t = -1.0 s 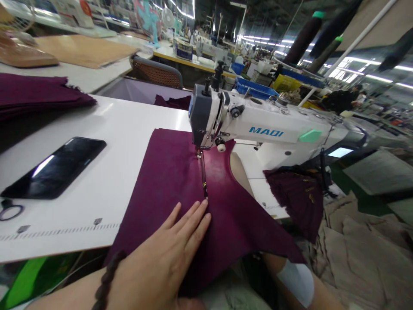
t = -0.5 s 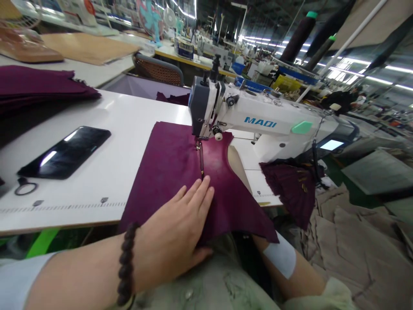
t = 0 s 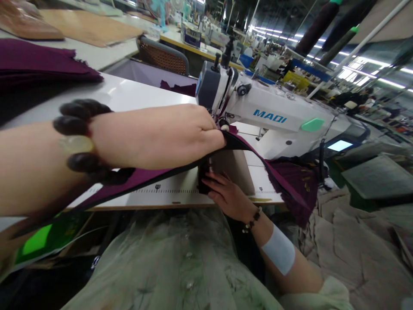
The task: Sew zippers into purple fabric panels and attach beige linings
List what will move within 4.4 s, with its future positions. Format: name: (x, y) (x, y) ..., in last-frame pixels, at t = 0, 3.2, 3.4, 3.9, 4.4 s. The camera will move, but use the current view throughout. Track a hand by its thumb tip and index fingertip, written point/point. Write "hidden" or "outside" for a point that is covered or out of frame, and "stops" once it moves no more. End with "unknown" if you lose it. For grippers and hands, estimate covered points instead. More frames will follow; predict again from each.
purple fabric panel with zipper and beige lining: (190, 164) (196, 177) (197, 174) (197, 172) (196, 171)
left hand: (230, 129)/(204, 147) (200, 209)/(205, 193) (200, 209)/(205, 193) (202, 209)/(206, 193) (206, 211)/(209, 193)
right hand: (209, 192)/(201, 181) (266, 168)/(258, 174) (235, 173)/(228, 163) (210, 179)/(205, 166) (212, 179)/(206, 166)

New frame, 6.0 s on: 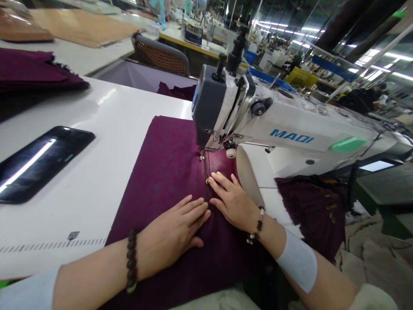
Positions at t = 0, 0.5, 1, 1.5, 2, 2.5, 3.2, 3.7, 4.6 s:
purple fabric panel with zipper and beige lining: (197, 189) (196, 174) (194, 164) (195, 161) (195, 159) (196, 159) (195, 158) (195, 156) (193, 147)
left hand: (206, 241)/(211, 215) (202, 216)/(209, 195) (200, 198)/(208, 183) (200, 194)/(207, 179) (202, 198)/(207, 181) (203, 200)/(208, 180) (203, 198)/(209, 179) (203, 195)/(209, 177) (204, 177)/(207, 163)
right hand: (211, 198)/(207, 180) (209, 181)/(206, 165) (208, 170)/(205, 156) (208, 167)/(205, 155) (208, 168)/(205, 156) (208, 167)/(205, 156) (208, 167)/(205, 156) (208, 166)/(205, 158) (210, 153)/(208, 154)

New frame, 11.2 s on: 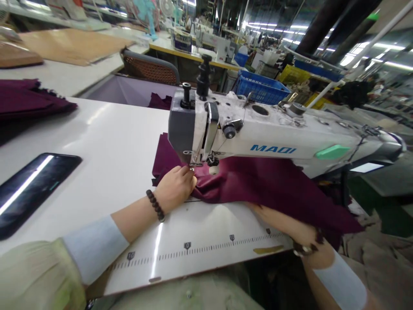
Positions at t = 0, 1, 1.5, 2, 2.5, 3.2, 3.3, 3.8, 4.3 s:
purple fabric panel with zipper and beige lining: (231, 176) (226, 173) (226, 173) (223, 179) (224, 179) (226, 176) stops
left hand: (194, 180)/(190, 185) (197, 202)/(192, 181) (197, 197)/(192, 179) (197, 198)/(192, 176) (197, 197)/(191, 174) (196, 197)/(191, 174) (196, 197)/(191, 174) (196, 197)/(191, 174) (195, 196)/(193, 170)
right hand: (247, 205)/(242, 193) (202, 188)/(198, 175) (200, 189)/(194, 176) (310, 91)/(297, 56) (293, 52)/(292, 50) (199, 185)/(195, 171) stops

